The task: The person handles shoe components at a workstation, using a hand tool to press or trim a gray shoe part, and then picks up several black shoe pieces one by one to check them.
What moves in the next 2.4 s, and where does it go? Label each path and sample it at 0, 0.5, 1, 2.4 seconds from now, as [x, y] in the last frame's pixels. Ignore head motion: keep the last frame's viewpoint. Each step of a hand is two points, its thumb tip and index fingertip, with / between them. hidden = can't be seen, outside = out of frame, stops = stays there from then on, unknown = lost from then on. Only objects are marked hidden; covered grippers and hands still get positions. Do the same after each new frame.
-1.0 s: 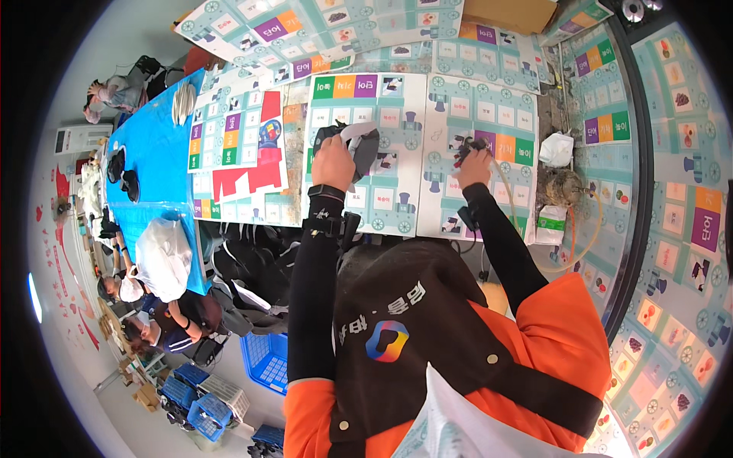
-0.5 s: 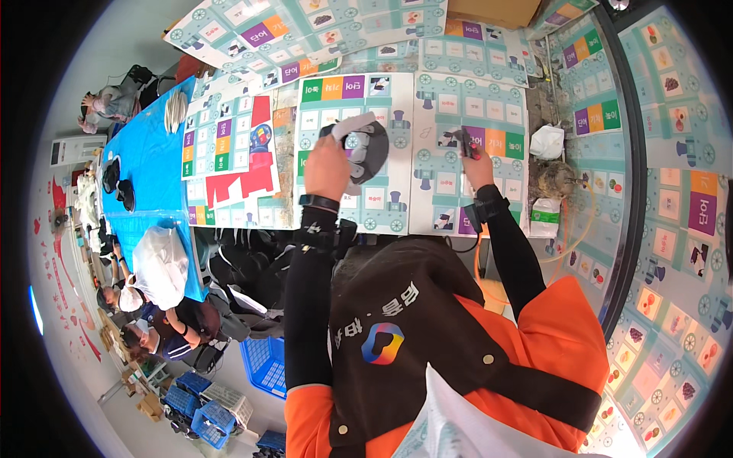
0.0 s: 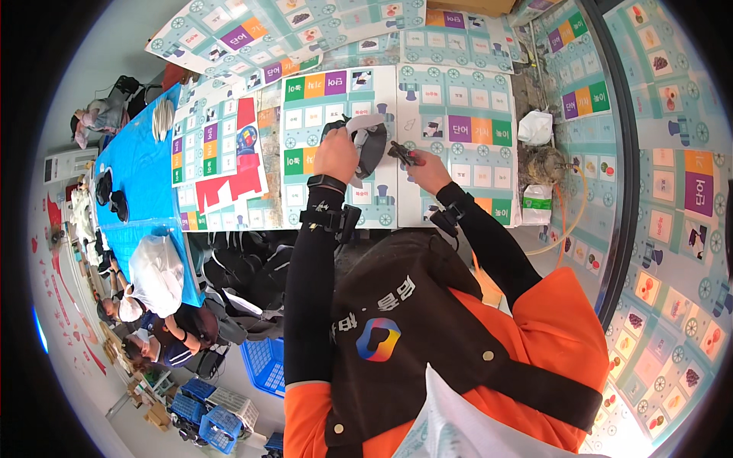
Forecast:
left hand: [349, 141]/[346, 140] [350, 148]/[347, 142] [349, 149]/[345, 144] [359, 131]/[356, 127]

